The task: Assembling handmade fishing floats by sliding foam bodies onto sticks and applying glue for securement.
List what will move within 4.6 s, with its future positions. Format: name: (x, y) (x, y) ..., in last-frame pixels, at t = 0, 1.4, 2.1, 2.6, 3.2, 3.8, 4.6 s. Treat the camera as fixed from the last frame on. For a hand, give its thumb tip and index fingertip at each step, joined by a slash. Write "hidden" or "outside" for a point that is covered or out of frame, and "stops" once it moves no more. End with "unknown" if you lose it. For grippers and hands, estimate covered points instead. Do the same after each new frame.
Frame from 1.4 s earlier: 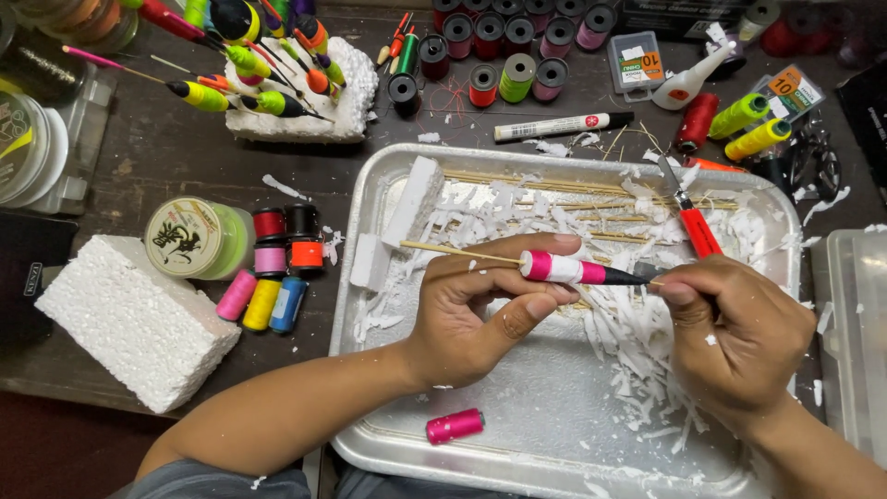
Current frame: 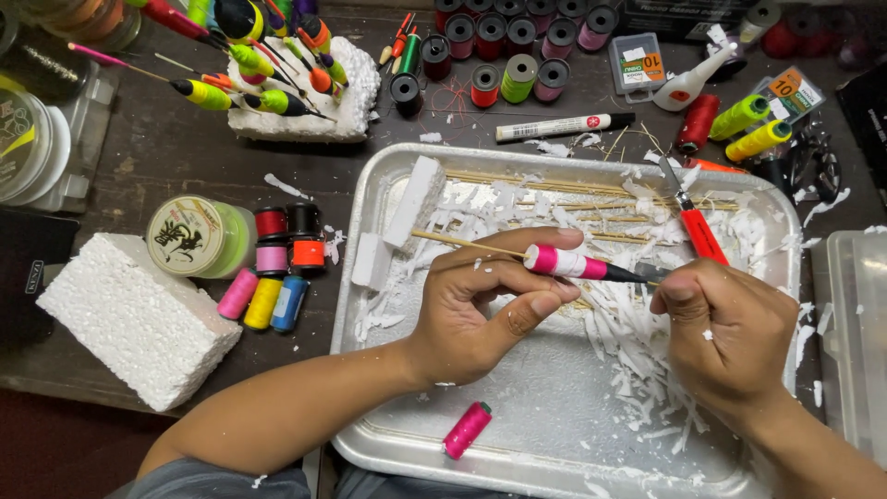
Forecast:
right hand: (680, 277)/(661, 312) (666, 281)/(649, 303) (669, 276)/(664, 280) (681, 285)/(663, 302) (661, 278)/(669, 277) (681, 279)/(675, 285) (687, 287)/(665, 319)

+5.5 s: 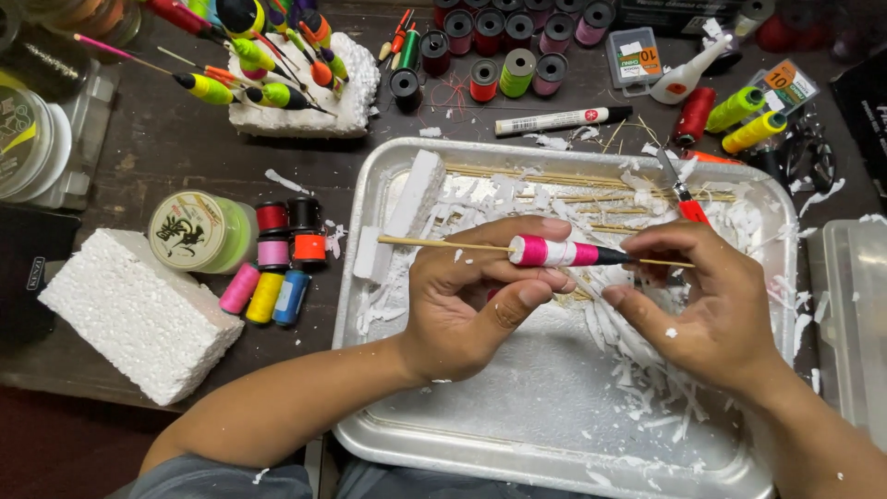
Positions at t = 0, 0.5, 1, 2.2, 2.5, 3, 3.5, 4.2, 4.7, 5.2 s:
pink, white and black fishing float on a stick: (559, 254) (579, 265) (584, 278) (510, 221) (525, 244) (547, 248) (572, 258) (572, 262) (572, 267) (567, 273)
magenta thread spool: hidden hidden hidden (537, 447) (504, 454) (494, 385) stops
left hand: (548, 283)/(560, 284) (560, 302)/(576, 300) (570, 306)/(585, 311) (493, 249)/(511, 244) (512, 272)/(525, 272) (530, 277)/(548, 283) (554, 295)/(569, 299) (553, 298)/(566, 299) (550, 304)/(564, 302) (546, 304)/(559, 305)
right hand: (608, 290)/(630, 246) (558, 339)/(551, 282) (519, 337)/(517, 313) (522, 431)/(521, 419) (504, 454)/(523, 417) (615, 287)/(639, 270) (648, 270)/(654, 261) (651, 279)/(654, 270) (661, 291)/(659, 283) (660, 290)/(645, 283)

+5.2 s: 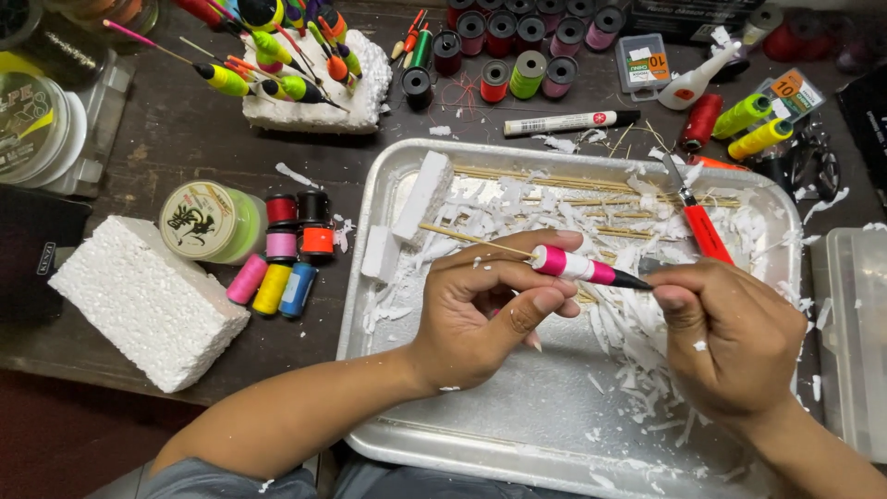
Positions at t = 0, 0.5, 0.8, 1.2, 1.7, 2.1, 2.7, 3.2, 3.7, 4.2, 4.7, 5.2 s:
right hand: (668, 287)/(652, 281) (669, 287)/(662, 289) (656, 284)/(661, 272) (665, 290)/(650, 296) (670, 288)/(666, 284) (670, 287)/(666, 286) (680, 289)/(668, 298) (680, 287)/(659, 314) (681, 284)/(680, 281) (692, 287)/(684, 290) (694, 284)/(678, 295) (678, 291)/(655, 300)

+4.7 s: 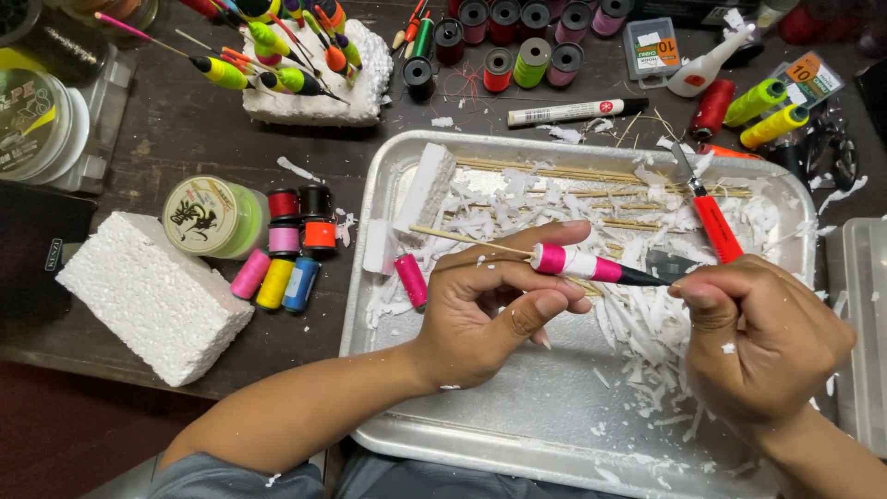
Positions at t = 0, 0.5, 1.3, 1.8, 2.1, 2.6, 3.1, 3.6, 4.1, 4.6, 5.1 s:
right hand: (702, 278)/(685, 289) (685, 285)/(661, 295) (666, 271)/(672, 275) (676, 272)/(681, 271) (675, 274)/(684, 270) (686, 273)/(684, 277) (683, 273)/(677, 286) (675, 273)/(669, 281) (677, 270)/(674, 276) (676, 281)/(660, 303) (681, 276)/(661, 310)

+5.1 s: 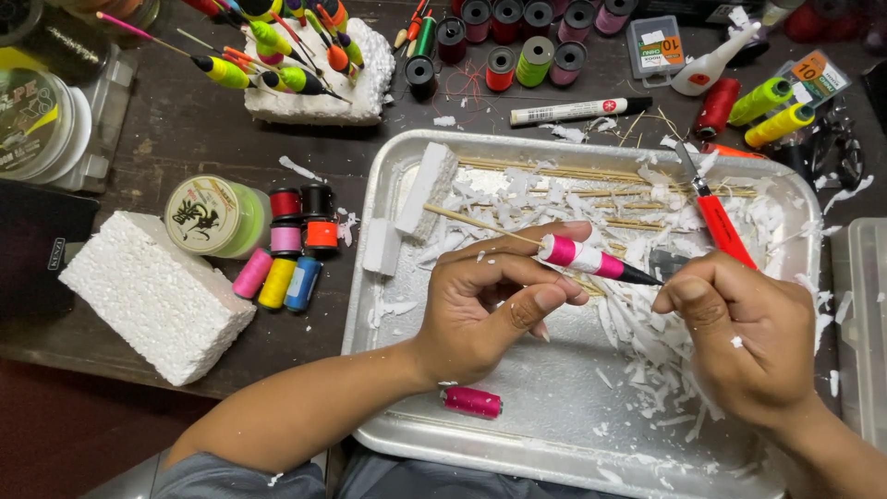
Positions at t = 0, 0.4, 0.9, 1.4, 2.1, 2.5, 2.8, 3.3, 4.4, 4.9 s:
right hand: (684, 276)/(664, 310) (676, 275)/(656, 319) (680, 283)/(674, 284) (683, 281)/(663, 300) (697, 272)/(686, 279) (704, 276)/(680, 309) (670, 278)/(669, 269) (699, 275)/(677, 299) (701, 277)/(678, 309) (703, 278)/(693, 286)

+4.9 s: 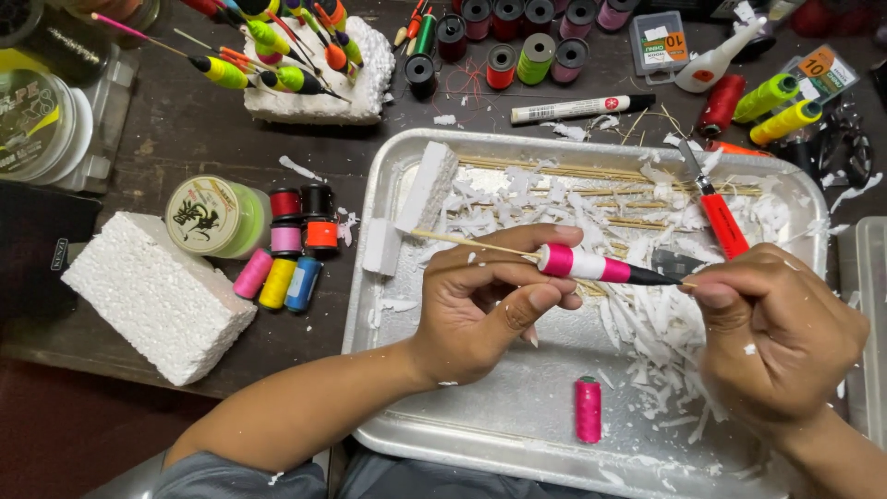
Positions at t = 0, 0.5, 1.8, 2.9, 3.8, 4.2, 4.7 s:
pink, white and black fishing float on a stick: (588, 266) (585, 263) (568, 241) (537, 211) (540, 224) (532, 214) (534, 215)
left hand: (554, 287)/(570, 303) (553, 289)/(565, 301) (541, 270)/(555, 270) (512, 238)/(528, 245) (519, 251)/(530, 250) (509, 242)/(520, 236) (512, 241)/(529, 241)
right hand: (706, 280)/(697, 287) (720, 279)/(682, 306) (788, 271)/(712, 249) (580, 380)/(631, 379) (754, 77)/(806, 34) (712, 184)/(710, 164) (714, 53)/(747, 34)

